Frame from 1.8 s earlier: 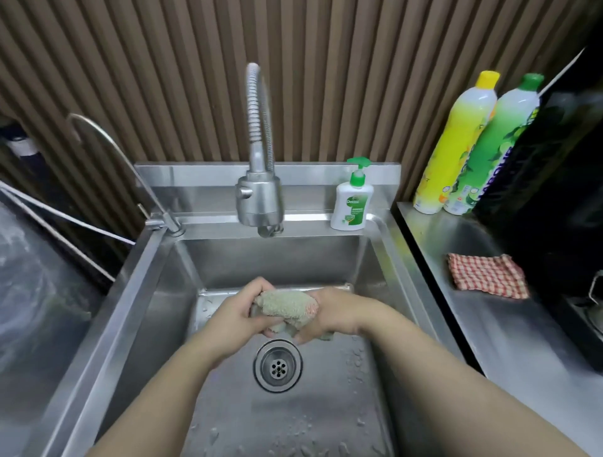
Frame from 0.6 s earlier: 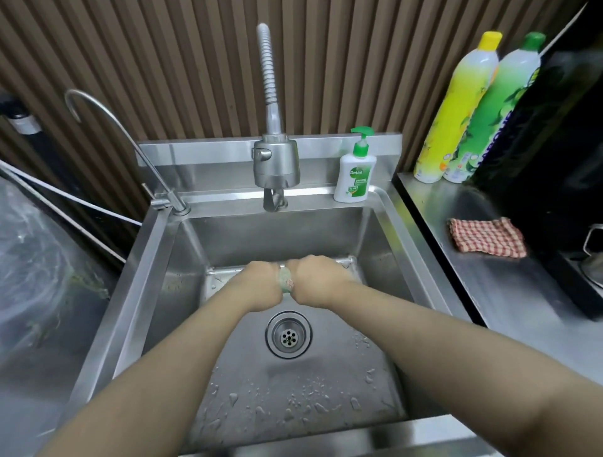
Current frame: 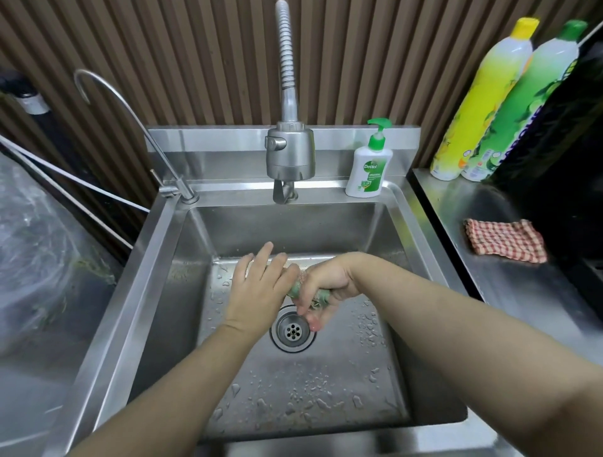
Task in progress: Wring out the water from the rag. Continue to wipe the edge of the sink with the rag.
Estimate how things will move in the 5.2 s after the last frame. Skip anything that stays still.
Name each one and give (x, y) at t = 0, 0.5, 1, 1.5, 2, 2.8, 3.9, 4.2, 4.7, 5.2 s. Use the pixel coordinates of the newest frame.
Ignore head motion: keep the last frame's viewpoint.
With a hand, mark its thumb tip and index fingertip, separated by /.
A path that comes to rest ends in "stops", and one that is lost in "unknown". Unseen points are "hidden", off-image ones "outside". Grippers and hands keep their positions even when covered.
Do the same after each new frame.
green rag: (307, 295) (292, 283) (291, 299) (305, 288) (292, 281) (297, 282) (312, 265) (320, 258) (353, 260) (439, 262)
left hand: (276, 280)/(288, 267) (272, 277)/(279, 270) (283, 315)/(287, 309) (273, 269)/(289, 262) (273, 276)/(280, 271) (286, 294)/(290, 277) (298, 236)/(297, 240) (296, 229)/(298, 235) (335, 223)/(327, 231) (432, 229)/(428, 221)
right hand: (300, 313)/(305, 313) (295, 294)/(299, 289) (299, 301)/(296, 290) (307, 317)/(305, 314) (296, 300)/(305, 295) (317, 291)/(314, 274) (333, 244)/(318, 254) (339, 246)/(341, 251) (385, 229)/(388, 245) (473, 259)/(485, 257)

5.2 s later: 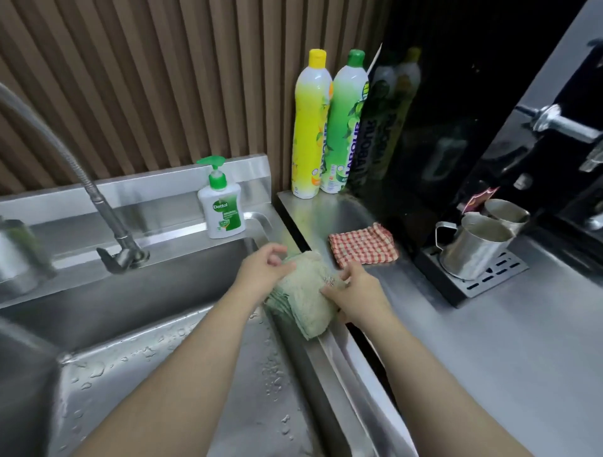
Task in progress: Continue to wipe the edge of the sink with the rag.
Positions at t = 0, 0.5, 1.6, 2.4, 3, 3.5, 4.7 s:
green rag: (304, 293) (306, 291) (333, 347) (346, 361) (382, 451) (373, 422) (310, 305)
left hand: (291, 260)/(287, 253) (288, 273)/(291, 266) (287, 264)/(290, 247) (317, 308)/(328, 283) (329, 375)/(339, 339) outside outside
right hand: (331, 282)/(341, 277) (328, 279)/(317, 270) (325, 370)/(322, 342) (340, 381)/(340, 349) outside/(379, 420) outside/(354, 385) (308, 315)/(297, 291)

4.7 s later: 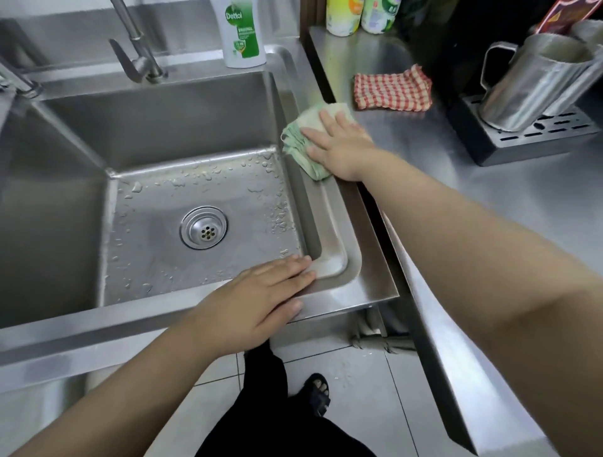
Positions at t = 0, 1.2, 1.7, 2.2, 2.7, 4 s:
green rag: (314, 138) (122, 322) (59, 337) outside outside outside
left hand: (300, 298)/(312, 268) (40, 342)/(66, 305) outside outside outside outside
right hand: (309, 144)/(304, 123) (115, 352)/(129, 308) (43, 375)/(77, 324) outside outside outside

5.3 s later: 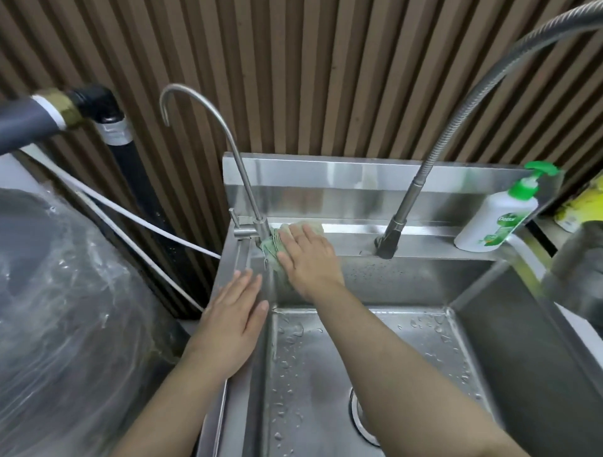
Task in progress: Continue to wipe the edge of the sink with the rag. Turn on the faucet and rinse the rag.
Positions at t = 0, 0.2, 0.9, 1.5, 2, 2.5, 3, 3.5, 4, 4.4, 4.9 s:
green rag: (285, 245) (335, 244) (396, 344) (516, 406) (499, 403) (520, 425) (505, 412) (467, 410) (447, 409) (433, 404) (434, 402)
flexible faucet spout with spray head: (577, 273) (577, 273) (577, 273) (577, 273) (577, 273) (577, 273) (577, 273) (552, 352) (493, 377) stops
left hand: (269, 306)/(260, 271) (266, 308)/(260, 274) (361, 334)/(376, 328) (478, 381)/(485, 376) (473, 368)/(460, 342) (463, 401)/(479, 397) (499, 372)/(474, 352) (599, 393)/(546, 312) (438, 349)/(412, 279) (415, 244)/(391, 242) (394, 238)/(378, 242)
right hand: (287, 247)/(290, 224) (332, 238)/(340, 218) (431, 323)/(409, 311) (572, 392)/(547, 344) (549, 393)/(505, 385) (575, 419)/(552, 390) (520, 414)/(532, 381) (499, 414)/(503, 391) (472, 413)/(476, 393) (461, 396)/(455, 382) (460, 388)/(473, 394)

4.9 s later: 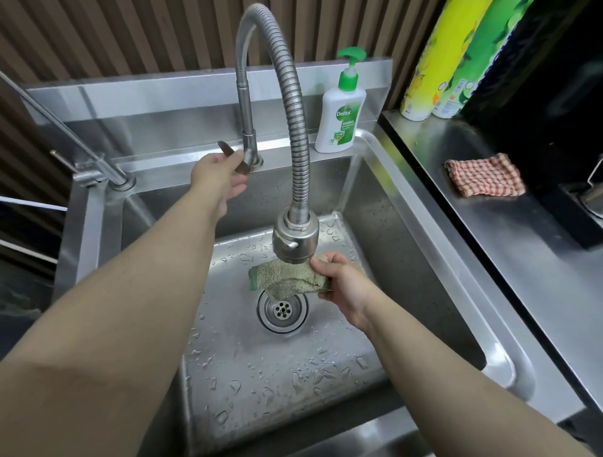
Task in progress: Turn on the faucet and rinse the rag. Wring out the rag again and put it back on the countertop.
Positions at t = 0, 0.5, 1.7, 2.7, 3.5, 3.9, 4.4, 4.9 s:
green rag: (287, 278) (273, 282) (310, 277) (323, 285) (318, 267) (319, 268) (323, 269) (315, 240)
flexible faucet spout with spray head: (296, 236) (296, 236) (296, 236) (296, 236) (296, 236) (296, 236) (285, 205) outside
left hand: (243, 150)/(236, 159) (243, 267)/(264, 272) (292, 286)/(295, 267) (280, 282)/(280, 286) (245, 175)/(220, 147) (264, 168)/(256, 148) (324, 235)/(306, 196) outside
right hand: (307, 261)/(316, 263) (300, 259)/(306, 261) (303, 260)/(291, 269) (318, 281)/(328, 272) (312, 263)/(324, 254) (316, 265)/(329, 258) (326, 259)/(336, 255) (331, 217)/(325, 210)

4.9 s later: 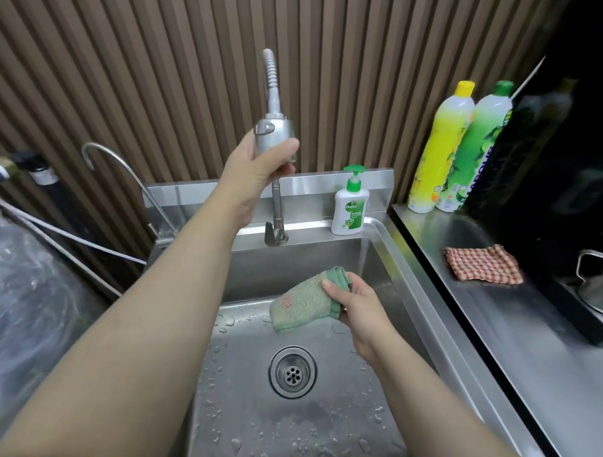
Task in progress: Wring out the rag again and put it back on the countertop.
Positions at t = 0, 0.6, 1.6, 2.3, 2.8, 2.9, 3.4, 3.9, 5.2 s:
green rag: (309, 300) (302, 303) (290, 319) (283, 338) (292, 340) (289, 342) (290, 346) (295, 340) (289, 339)
flexible faucet spout with spray head: (274, 139) (284, 177) stops
left hand: (297, 146)/(289, 138) (293, 291)/(299, 298) (271, 352)/(274, 301) (273, 366)/(273, 359) (263, 339)/(276, 322) (261, 339)/(276, 324) (278, 366)/(283, 357) (266, 324)/(279, 319) (284, 347)/(279, 337)
right hand: (321, 283)/(320, 278) (310, 278)/(310, 273) (290, 341)/(292, 339) (295, 338)/(296, 327) (296, 366)/(308, 353) (294, 378)/(305, 363) (298, 346)/(299, 338) (299, 371)/(307, 361) (304, 341)/(304, 335)

